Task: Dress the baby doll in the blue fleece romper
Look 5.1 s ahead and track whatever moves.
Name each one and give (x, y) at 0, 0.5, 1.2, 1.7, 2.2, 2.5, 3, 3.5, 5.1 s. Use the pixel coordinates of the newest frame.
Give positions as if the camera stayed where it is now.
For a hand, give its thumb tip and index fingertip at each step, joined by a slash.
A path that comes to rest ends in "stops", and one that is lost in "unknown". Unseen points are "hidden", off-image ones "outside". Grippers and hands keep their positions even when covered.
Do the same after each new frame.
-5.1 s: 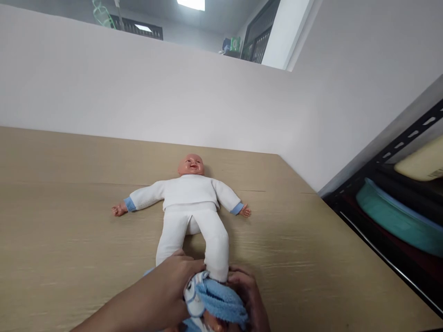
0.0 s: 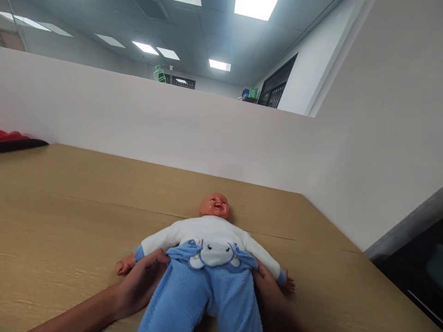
baby doll in white outfit: (213, 244) (211, 240) (209, 242) (207, 240) (201, 241) (203, 239) (202, 242) stops
blue fleece romper: (209, 286) (207, 273) (198, 264) (191, 262) (189, 268) (191, 266) (193, 269) (191, 273) (202, 279)
left hand: (176, 261)/(196, 255) (176, 250)/(177, 259) (167, 238)/(171, 244) (156, 226)/(160, 229) (178, 206)/(174, 213) (178, 221)/(172, 231) (182, 226)/(173, 229) (151, 235)/(153, 227) (248, 255)/(247, 258)
right hand: (243, 265)/(237, 264) (252, 235)/(248, 232) (170, 226)/(163, 223) (185, 224)/(177, 223) (179, 219)/(179, 230) (189, 208)/(186, 216) (181, 211)/(183, 210) (199, 211)/(203, 210) (237, 271)/(234, 258)

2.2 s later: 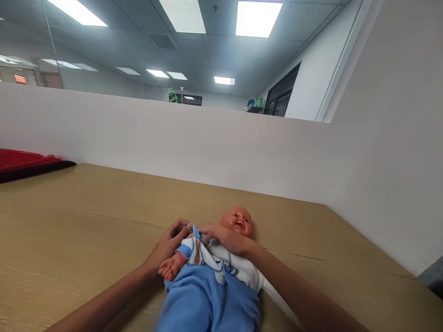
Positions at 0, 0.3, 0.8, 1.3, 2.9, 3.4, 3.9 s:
blue fleece romper: (211, 295) (212, 292) (214, 296) (211, 300) (226, 310) (223, 310) (223, 306)
left hand: (196, 225)/(192, 231) (196, 241)/(190, 251) (201, 246)/(191, 249) (169, 256)/(170, 246) (277, 283)/(276, 286) (264, 261)/(260, 263) (260, 252)/(255, 252)
right hand: (197, 238)/(198, 251) (206, 226)/(203, 234) (197, 229)/(200, 227) (216, 228)/(220, 227) (265, 300)/(259, 284) (276, 278)/(267, 280) (265, 259)/(259, 257)

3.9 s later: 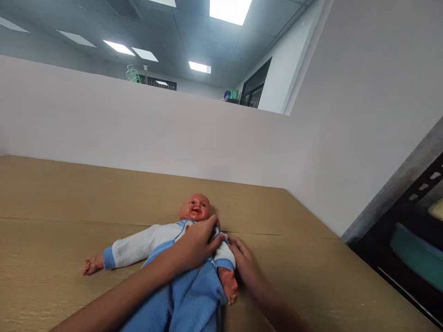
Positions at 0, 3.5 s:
baby doll in white outfit: (184, 256) (177, 238)
blue fleece romper: (181, 293) (161, 276)
left hand: (222, 236)/(217, 236) (190, 189)/(193, 195)
right hand: (227, 241)/(223, 240) (182, 234)/(191, 242)

